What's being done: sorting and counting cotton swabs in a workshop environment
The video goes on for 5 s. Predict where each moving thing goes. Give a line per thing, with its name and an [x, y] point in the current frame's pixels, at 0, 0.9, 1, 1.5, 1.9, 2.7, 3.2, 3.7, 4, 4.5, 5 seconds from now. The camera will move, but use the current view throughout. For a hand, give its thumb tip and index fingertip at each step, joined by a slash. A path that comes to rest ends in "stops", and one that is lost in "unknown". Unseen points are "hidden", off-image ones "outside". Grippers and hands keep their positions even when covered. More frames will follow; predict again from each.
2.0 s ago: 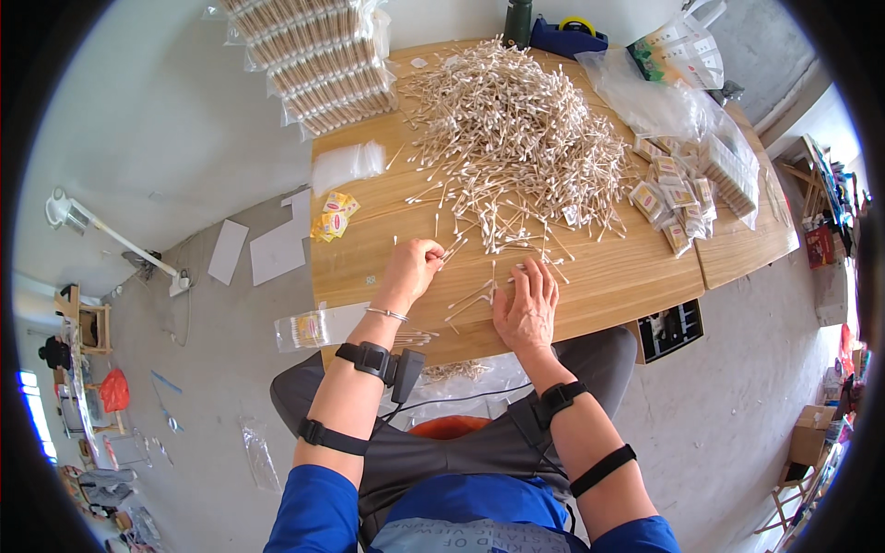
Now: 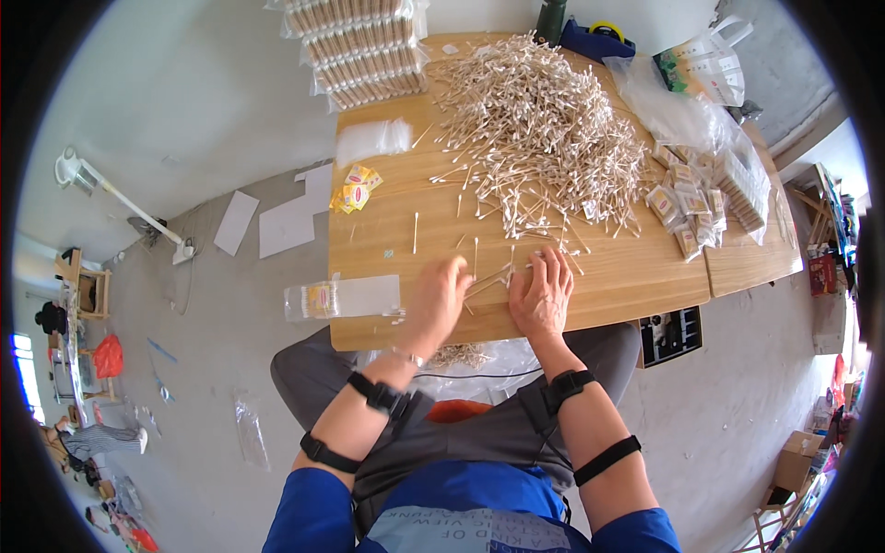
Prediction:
few loose cotton swabs: [488, 282] [488, 282] [488, 282] [488, 282] [499, 276] [511, 277] [525, 282] [531, 288] [538, 274] [521, 289] [484, 305]
left hand: [473, 281]/[465, 273] [441, 229]/[432, 231] [448, 271]/[443, 269] [470, 320]/[471, 316] [476, 306]/[474, 304] [490, 305]/[488, 291] [513, 288]/[514, 270] [524, 287]/[524, 270] [526, 279]/[527, 270] [508, 311]/[501, 277] [523, 318]/[528, 308]
right hand: [519, 278]/[536, 255] [519, 278]/[532, 257] [526, 279]/[536, 258] [531, 276]/[539, 255] [523, 277]/[533, 263] [543, 283]/[547, 256] [551, 277]/[552, 256] [562, 272]/[568, 256] [563, 269]/[570, 254] [561, 266]/[560, 253] [570, 264]/[560, 256]

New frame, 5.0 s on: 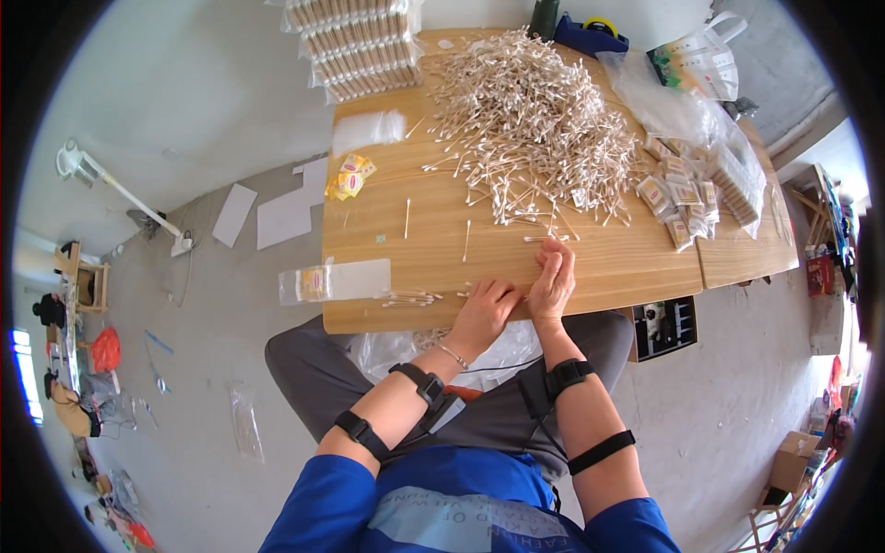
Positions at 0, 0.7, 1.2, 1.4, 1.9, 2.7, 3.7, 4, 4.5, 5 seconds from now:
wooden cotton swab: [408, 217] [408, 217] [408, 217] [408, 217] [408, 217] [408, 217] [417, 307] [432, 305] [434, 312] [435, 311]
wooden cotton swab: [466, 241] [466, 241] [466, 241] [466, 241] [466, 241] [438, 223] [428, 232] stops
left hand: [511, 304]/[516, 293] [464, 342]/[475, 331] [435, 291]/[433, 286] [437, 284]/[434, 282] [485, 299]/[480, 296] [443, 233]/[431, 221] [431, 318]/[420, 307] [441, 320]/[414, 281] [433, 310]/[425, 300] [424, 299]/[434, 293]
right hand: [557, 250]/[548, 242] [553, 249]/[546, 243] [545, 247]/[545, 243] [543, 248]/[544, 245] [538, 249]/[543, 246] [528, 255]/[538, 249] [461, 301]/[461, 284] [449, 325]/[451, 318] [446, 332]/[450, 327] [445, 330]/[437, 329]

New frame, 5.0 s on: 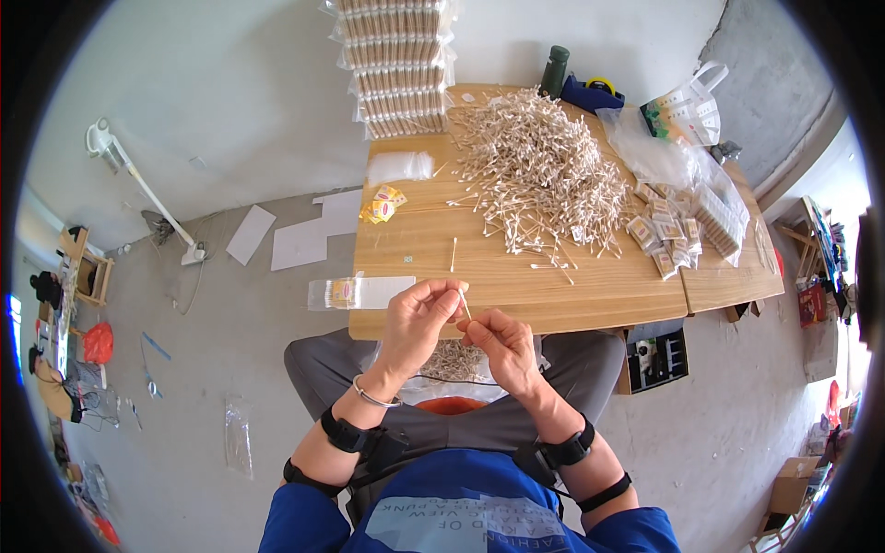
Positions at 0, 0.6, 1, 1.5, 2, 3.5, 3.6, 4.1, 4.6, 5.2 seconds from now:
wooden cotton swab: [454, 254] [454, 254] [451, 250] [431, 283] hidden hidden hidden hidden hidden hidden
small bundle of aligned cotton swabs: [430, 311] [430, 311] [432, 309] [431, 295] [413, 293] [437, 266] stops
handful of loose cotton swabs: hidden hidden hidden hidden hidden [468, 240] [467, 240] [476, 237] [486, 236] [486, 236]
left hand: [457, 294]/[464, 292] [408, 338]/[395, 305] [438, 320]/[418, 284] [445, 313]/[414, 273] [397, 291]/[389, 274] [437, 308]/[430, 287] [437, 309]/[431, 286] [438, 308]/[431, 286] [439, 306]/[432, 286] [484, 256]/[476, 236]
right hand: [469, 327]/[461, 328] [490, 334]/[495, 329] [456, 266]/[463, 257] [464, 292]/[451, 281] [419, 336]/[434, 292] [452, 292]/[456, 259] [461, 285]/[467, 252] [460, 281]/[463, 253] [498, 288]/[506, 261] [511, 289]/[522, 272]

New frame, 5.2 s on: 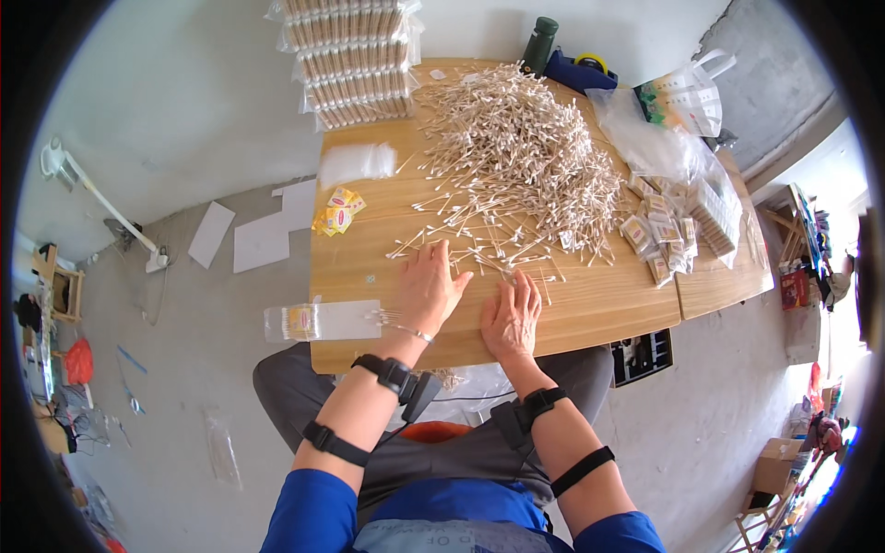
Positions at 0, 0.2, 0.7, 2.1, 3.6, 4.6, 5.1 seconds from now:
left hand: [459, 268]/[449, 245] [460, 268]/[454, 260] [394, 238]/[398, 238] [413, 260]/[409, 251] [459, 388]/[457, 386] [437, 252]/[434, 236] [411, 237]/[403, 240]

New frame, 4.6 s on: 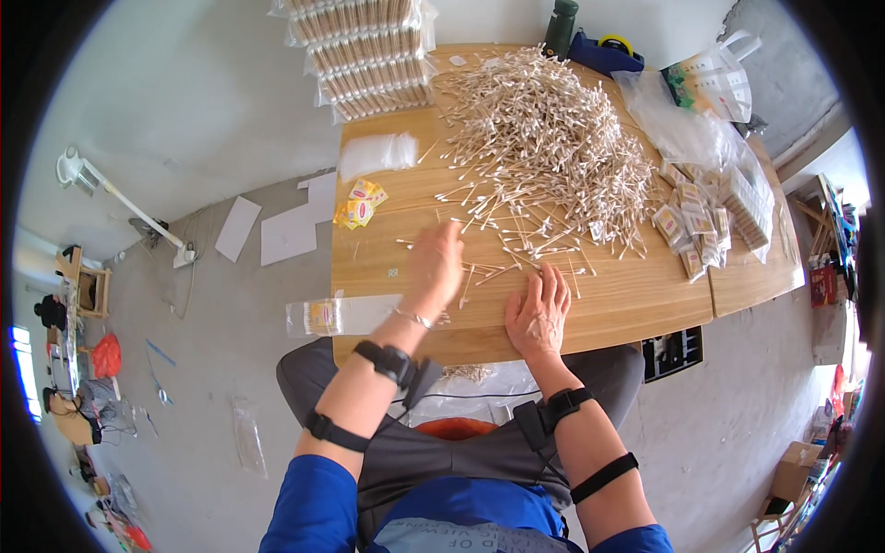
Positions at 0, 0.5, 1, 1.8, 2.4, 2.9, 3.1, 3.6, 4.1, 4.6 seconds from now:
wooden cotton swab: hidden hidden [419, 238] [442, 260] stops
left hand: [460, 245]/[457, 228] [434, 229]/[426, 232] [414, 249]/[405, 247] [446, 225]/[434, 219] [432, 253]/[421, 250] [461, 292]/[457, 293] [481, 318]/[476, 318] [481, 383]/[481, 370] [474, 292]/[472, 283] [476, 291]/[475, 284]

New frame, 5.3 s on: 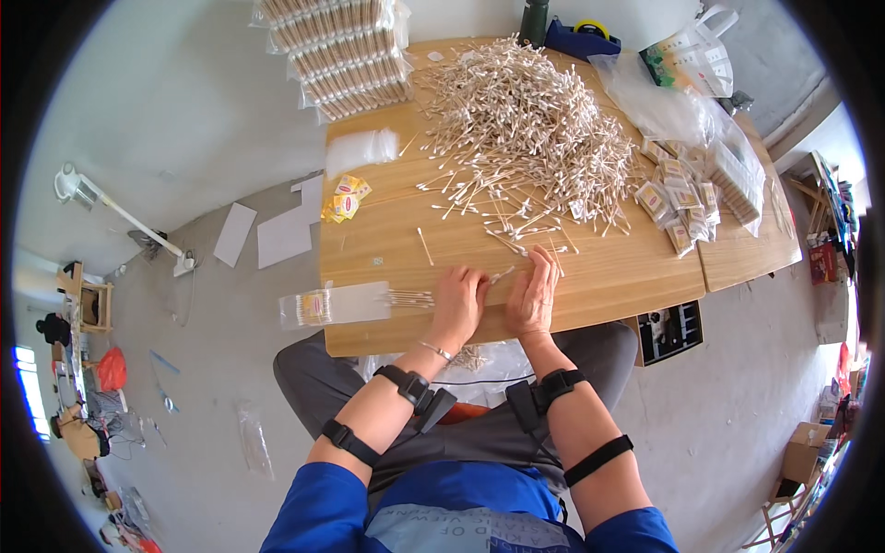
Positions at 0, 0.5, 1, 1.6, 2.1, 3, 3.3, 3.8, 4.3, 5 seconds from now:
wooden cotton swab: [503, 242] [503, 242] [508, 256] [456, 273] [473, 271] hidden hidden hidden hidden hidden
few loose cotton swabs: hidden hidden hidden hidden hidden hidden [541, 255] [511, 245] [482, 269] [487, 275]
left hand: [484, 285]/[483, 280] [475, 362]/[481, 353] [489, 257]/[495, 240] [438, 257]/[443, 249] [470, 286]/[471, 274] [488, 308]/[489, 301] [490, 349]/[493, 343] [478, 320]/[478, 314] [470, 313]/[468, 299] [474, 303]/[471, 274]
right hand: [524, 276]/[531, 251] [526, 274]/[529, 250] [522, 278]/[529, 252] [522, 274]/[527, 252] [522, 274]/[527, 252] [522, 271]/[530, 250] [540, 272]/[565, 252] [501, 285]/[501, 264] [495, 270]/[488, 252] [553, 270]/[557, 259]

